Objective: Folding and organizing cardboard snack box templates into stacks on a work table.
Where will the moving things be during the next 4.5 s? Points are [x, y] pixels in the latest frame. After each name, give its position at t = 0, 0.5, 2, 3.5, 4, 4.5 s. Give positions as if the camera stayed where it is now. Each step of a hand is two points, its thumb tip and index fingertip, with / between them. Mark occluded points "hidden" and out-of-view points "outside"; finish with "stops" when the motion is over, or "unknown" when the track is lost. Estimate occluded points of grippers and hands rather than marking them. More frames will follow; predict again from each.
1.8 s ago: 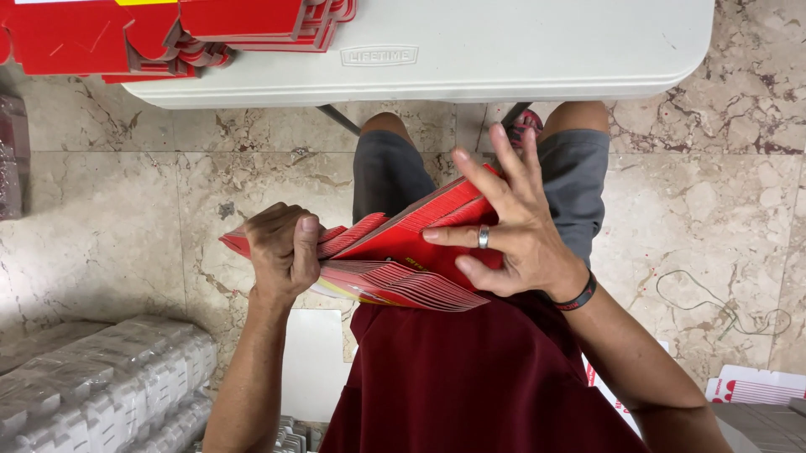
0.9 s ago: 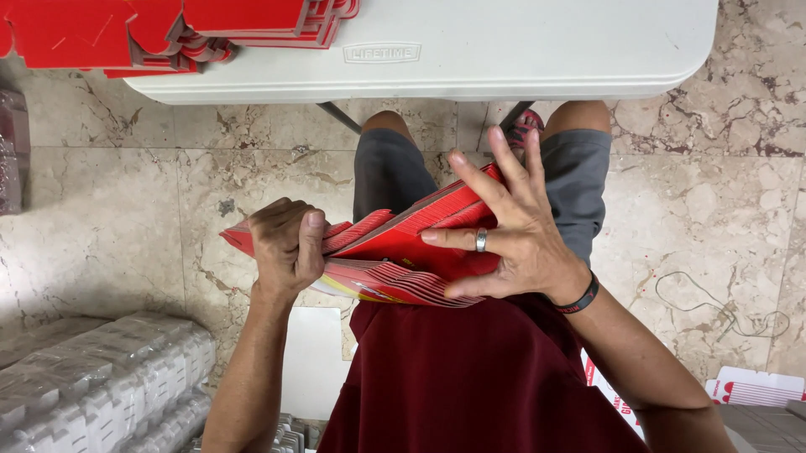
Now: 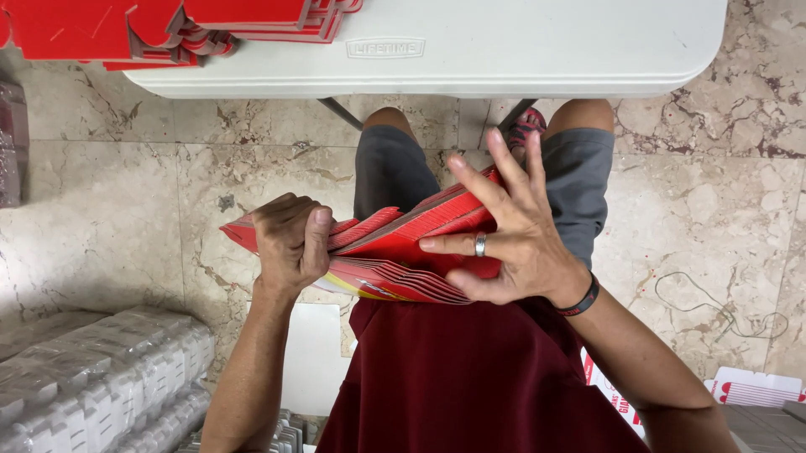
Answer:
bundle of red snack box templates: [384, 252] [384, 253] [354, 258] [388, 225] [393, 252] [435, 210]
left hand: [321, 206]/[313, 243] [321, 206]/[313, 242] [427, 273]/[444, 260] [227, 207]/[229, 169] unknown
right hand: [444, 269]/[418, 241] [434, 262]/[428, 242] [451, 255]/[463, 232] [424, 214]/[450, 185] [495, 230]/[472, 208] [546, 217]/[580, 185]

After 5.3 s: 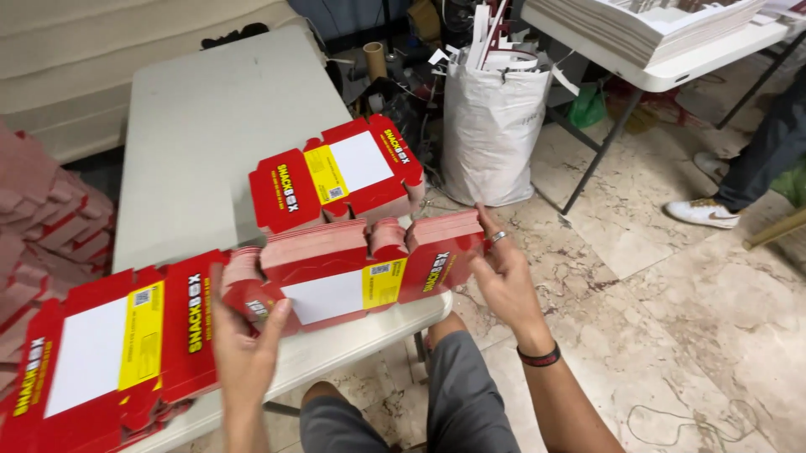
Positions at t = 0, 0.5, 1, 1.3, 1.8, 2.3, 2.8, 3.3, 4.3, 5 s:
bundle of red snack box templates: [356, 277] [362, 271] [365, 276] [364, 266] [315, 153] [328, 170] [330, 172] stops
bundle of red snack box templates: [126, 342] [126, 342] [126, 342] [126, 342] [126, 342] [126, 342] [126, 342] [139, 344] [132, 338] [302, 294]
left hand: [290, 304]/[227, 266] [279, 311]/[250, 289] [278, 318]/[271, 315] [277, 308]/[262, 292] [245, 166]/[230, 171] [268, 182]/[252, 191] [274, 175]/[245, 186] [90, 291]/[39, 304] [49, 333]/[17, 350] [208, 354]/[163, 344]
right hand: [471, 257]/[478, 203] [465, 250]/[457, 229] [471, 254]/[465, 232] [469, 253]/[465, 232] [386, 105]/[389, 104] [391, 136]/[399, 138] [381, 137]/[405, 133] [361, 240]/[357, 245] [231, 299]/[256, 288] [408, 249]/[414, 209]

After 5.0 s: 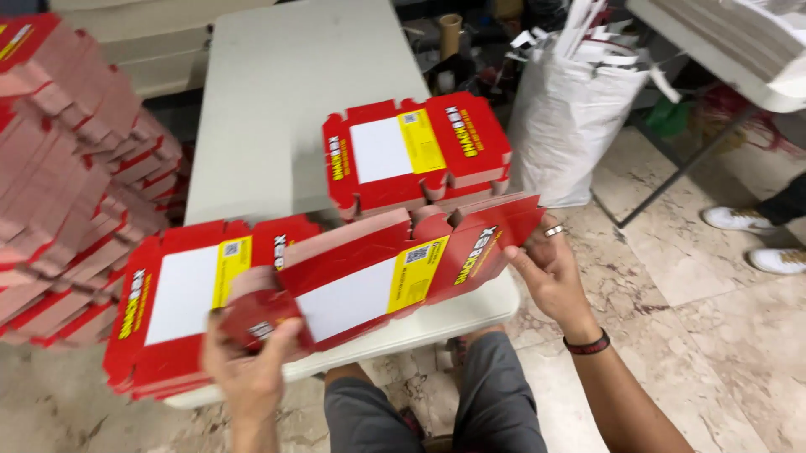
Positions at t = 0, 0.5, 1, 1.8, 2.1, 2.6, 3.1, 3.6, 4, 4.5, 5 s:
bundle of red snack box templates: [384, 277] [419, 265] [433, 270] [437, 447] outside outside outside outside stops
left hand: [290, 322]/[250, 305] [353, 300]/[316, 269] [371, 305]/[350, 294] outside/[364, 434] outside [289, 449]/[276, 422] [330, 426]/[349, 429] [309, 449]/outside outside stops
right hand: [506, 250]/[517, 208] [537, 233]/[542, 183] [533, 236]/[533, 198] [468, 366]/[453, 360] [404, 387]/[447, 401] [387, 429]/[427, 412] [425, 441]/[414, 399] outside [459, 444]/[437, 429] outside/[435, 445] outside/[432, 446]

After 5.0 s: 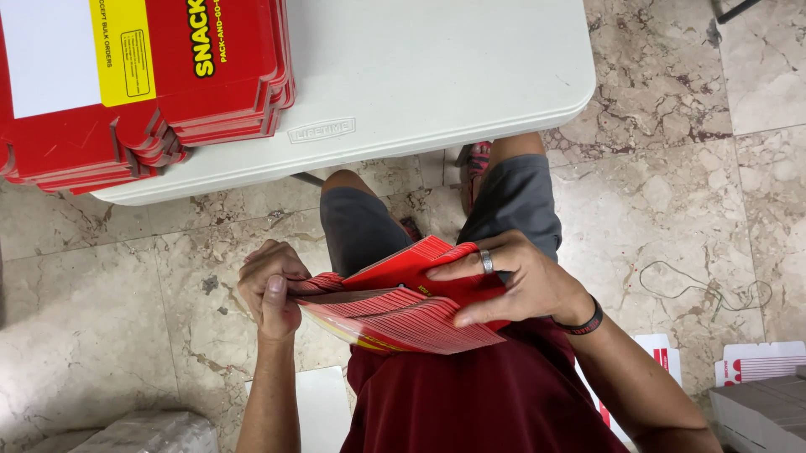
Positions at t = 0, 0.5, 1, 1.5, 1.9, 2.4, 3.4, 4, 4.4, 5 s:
bundle of red snack box templates: [390, 306] [390, 302] [390, 302] [378, 302] [375, 308] [368, 306] [367, 307] [363, 316] [385, 300] [359, 265]
thin bundle of red snack box templates: hidden hidden hidden hidden hidden hidden hidden hidden [342, 340] [50, 51]
left hand: [278, 279]/[307, 289] [280, 278]/[308, 288] [279, 280]/[307, 288] [281, 276]/[306, 281] [280, 280]/[306, 281] [282, 279]/[306, 278] [288, 278]/[308, 279] [319, 301]/[329, 281] [376, 348]/[366, 302] outside
right hand: [454, 327]/[431, 278] [454, 275]/[428, 262] [442, 308]/[428, 257] [432, 322]/[418, 256] [434, 284]/[417, 260] [424, 318]/[405, 266] [419, 309]/[403, 266] [409, 292]/[404, 240] [402, 304]/[435, 264] [417, 262]/[423, 238]

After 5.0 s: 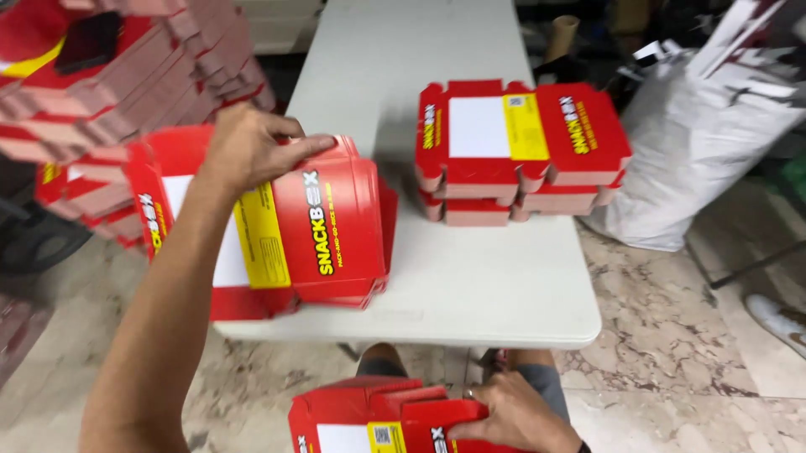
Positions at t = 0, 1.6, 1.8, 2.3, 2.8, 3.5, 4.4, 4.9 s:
bundle of red snack box templates: [397, 428] [459, 418] [502, 298] [501, 244] [498, 268] [501, 106] [508, 123] [547, 126]
thin bundle of red snack box templates: [258, 229] [256, 261] stops
left hand: [330, 152]/[302, 162] [371, 424]/[342, 368] [387, 323]/[356, 279] [442, 266]/[395, 213] [424, 283]/[399, 244] [441, 105]/[430, 97] [449, 183]/[425, 153] [521, 200]/[532, 181]
right hand: [449, 437]/[456, 415] [594, 436]/[639, 404] [673, 341]/[726, 301] [647, 271]/[639, 254] [647, 289]/[646, 260] [614, 82]/[615, 77] [613, 161]/[622, 159] [582, 197]/[581, 191]

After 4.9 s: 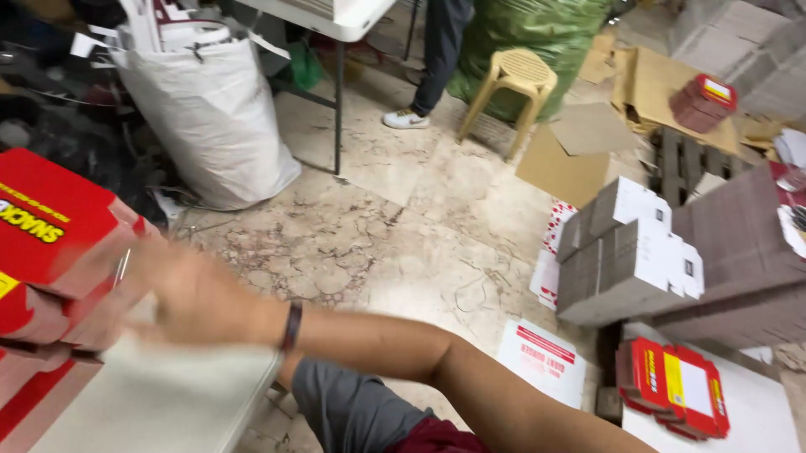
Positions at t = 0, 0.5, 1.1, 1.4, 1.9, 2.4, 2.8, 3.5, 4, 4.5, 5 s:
left hand: [79, 356]/[71, 322] outside outside outside outside outside outside outside unknown
right hand: [114, 320]/[102, 322] outside outside outside outside outside outside outside outside outside outside

